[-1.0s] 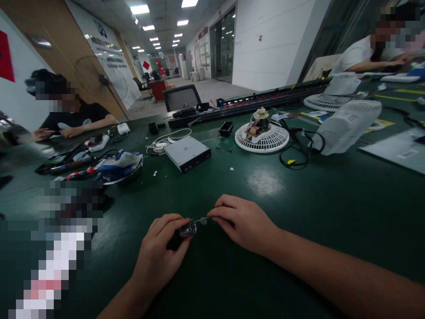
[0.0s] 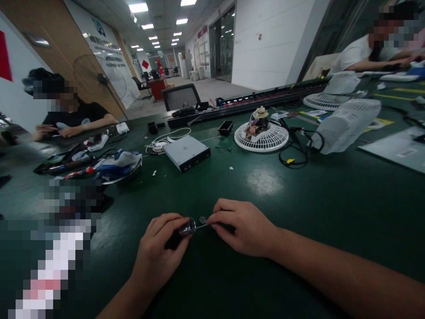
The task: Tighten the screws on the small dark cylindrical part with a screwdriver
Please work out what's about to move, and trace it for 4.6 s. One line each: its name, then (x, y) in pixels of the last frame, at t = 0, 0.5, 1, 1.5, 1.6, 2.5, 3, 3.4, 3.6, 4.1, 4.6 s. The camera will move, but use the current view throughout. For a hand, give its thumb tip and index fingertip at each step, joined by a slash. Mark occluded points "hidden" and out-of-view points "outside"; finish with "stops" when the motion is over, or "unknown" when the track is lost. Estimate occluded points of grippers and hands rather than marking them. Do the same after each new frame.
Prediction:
small dark cylindrical part with silver end: (184, 230) (184, 232) (179, 228) (183, 230) (183, 230) (188, 229) (187, 234) (192, 239) (192, 239) (193, 240) (174, 221)
screwdriver with dark red handle: (210, 223) (209, 226) (214, 213) (211, 214) (210, 216) (210, 210) (209, 222) (208, 222) (208, 224) (207, 221) (209, 208)
left hand: (186, 232)/(189, 221) (186, 233)/(190, 221) (185, 229)/(185, 217) (187, 231)/(190, 216) (187, 231)/(189, 214) (188, 232)/(188, 219) (193, 236)/(195, 225) (194, 243)/(200, 230) (195, 242)/(201, 230) (195, 243)/(200, 230) (179, 225)/(175, 212)
right hand: (215, 227)/(206, 223) (216, 228)/(204, 224) (216, 218)/(217, 216) (212, 216)/(202, 216) (208, 218)/(199, 216) (206, 218)/(201, 210) (204, 230)/(200, 227) (206, 235)/(205, 229) (206, 237)/(204, 231) (204, 240)/(201, 229) (214, 210)/(206, 208)

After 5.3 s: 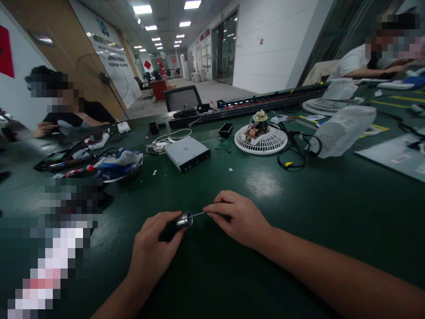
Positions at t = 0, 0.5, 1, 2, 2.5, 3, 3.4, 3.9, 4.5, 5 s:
screwdriver with dark red handle: (208, 211) (208, 211) (208, 212) (210, 211) (211, 213) (211, 214) (210, 212) (211, 216) (212, 219) (212, 223)
left hand: (181, 228)/(181, 214) (181, 228)/(181, 215) (182, 229)/(182, 215) (182, 229)/(183, 216) (183, 229)/(183, 217) (183, 229)/(184, 217) (183, 230)/(185, 218) (184, 230)/(185, 218) (184, 231)/(185, 220) (186, 232)/(187, 221)
right hand: (211, 214)/(204, 210) (211, 214)/(204, 211) (211, 215)/(204, 211) (212, 214)/(207, 213) (213, 216)/(210, 215) (213, 217)/(209, 216) (213, 215)/(207, 214) (214, 218)/(209, 218) (215, 221)/(212, 222) (213, 227)/(211, 227)

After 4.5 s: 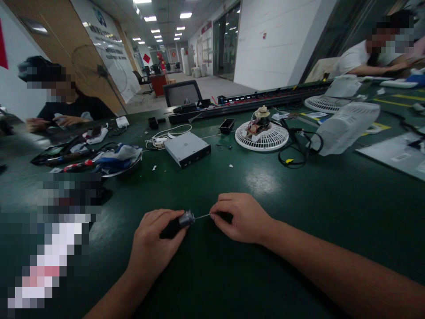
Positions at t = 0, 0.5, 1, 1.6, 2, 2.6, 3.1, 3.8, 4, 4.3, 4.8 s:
small dark cylindrical part with silver end: (178, 223) (181, 225) (179, 223) (178, 222) (179, 222) (186, 230) (188, 234) (193, 237) (193, 236) (189, 235) (178, 221)
screwdriver with dark red handle: (212, 214) (212, 218) (212, 210) (212, 199) (211, 207) (205, 209) (207, 219) (207, 227) (206, 222) (205, 214) (208, 205)
small round dark metal cap: hidden (193, 219) (207, 214) (207, 214) (209, 213) (203, 218) hidden hidden hidden hidden hidden
left hand: (184, 226)/(185, 215) (186, 226)/(187, 216) (184, 224)/(184, 215) (183, 224)/(183, 215) (183, 224)/(184, 215) (188, 232)/(192, 221) (193, 235)/(197, 225) (195, 240)/(200, 226) (197, 242)/(202, 226) (195, 238)/(197, 225) (183, 224)/(183, 213)
right hand: (215, 217)/(212, 217) (213, 223)/(211, 222) (213, 213)/(212, 214) (211, 210)/(212, 203) (210, 213)/(210, 210) (206, 218)/(201, 218) (206, 229)/(203, 226) (206, 231)/(204, 228) (208, 230)/(207, 228) (207, 227)/(203, 214) (214, 207)/(207, 206)

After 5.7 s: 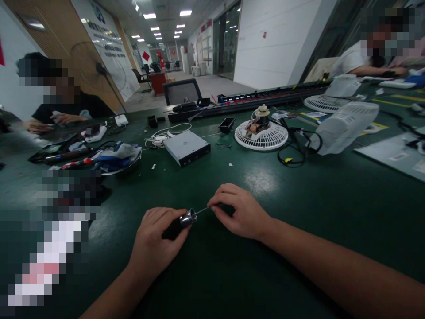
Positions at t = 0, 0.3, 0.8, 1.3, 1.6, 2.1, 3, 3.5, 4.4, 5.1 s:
small dark cylindrical part with silver end: (181, 222) (180, 222) (175, 215) (179, 219) (180, 218) (187, 213) (178, 199) (182, 200) (178, 195) (181, 193)
screwdriver with dark red handle: (210, 206) (211, 209) (216, 192) (203, 209) (204, 206) (207, 178) (200, 177) (194, 181) (192, 176) (202, 180)
small round dark metal cap: hidden (200, 217) (200, 217) (200, 217) (201, 221) (198, 205) hidden hidden hidden hidden
left hand: (186, 225)/(188, 214) (185, 225)/(187, 214) (180, 219)/(178, 203) (185, 224)/(184, 211) (186, 222)/(184, 207) (188, 216)/(192, 208) (183, 197)/(181, 201) (185, 200)/(184, 203) (180, 196)/(180, 195) (186, 194)/(182, 189)
right hand: (215, 209)/(209, 208) (216, 211)/(211, 210) (213, 202)/(218, 207) (204, 224)/(209, 222) (206, 228)/(206, 220) (197, 204)/(210, 191) (182, 200)/(203, 190) (182, 204)/(200, 195) (195, 185)/(190, 192) (207, 164)/(208, 172)

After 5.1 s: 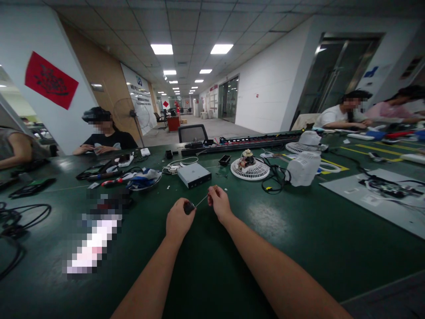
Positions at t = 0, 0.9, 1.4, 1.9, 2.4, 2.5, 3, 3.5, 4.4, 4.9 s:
screwdriver with dark red handle: (205, 198) (205, 193) (204, 193) (213, 190) (212, 193) (211, 195) (205, 195) (204, 196) (205, 194) (207, 193)
right hand: (209, 186)/(210, 192) (202, 189)/(204, 192) (201, 191)/(201, 195) (209, 185)/(208, 188) (213, 201)/(211, 194) (210, 201)/(209, 195) (196, 201)/(205, 194) (196, 201)/(207, 194) (196, 200)/(205, 197) (197, 198)/(210, 194)

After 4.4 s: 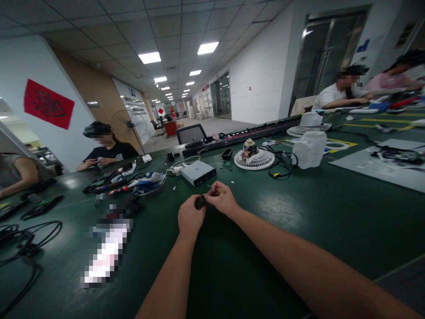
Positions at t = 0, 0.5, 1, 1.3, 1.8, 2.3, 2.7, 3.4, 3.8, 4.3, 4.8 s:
right hand: (204, 196)/(213, 192) (205, 194)/(217, 189) (203, 199)/(213, 195) (203, 197)/(213, 194) (202, 200)/(211, 197) (208, 183)/(205, 186) (211, 181)/(211, 189) (207, 186)/(209, 189) (208, 185)/(209, 190) (207, 186)/(209, 192) (208, 189)/(208, 195)

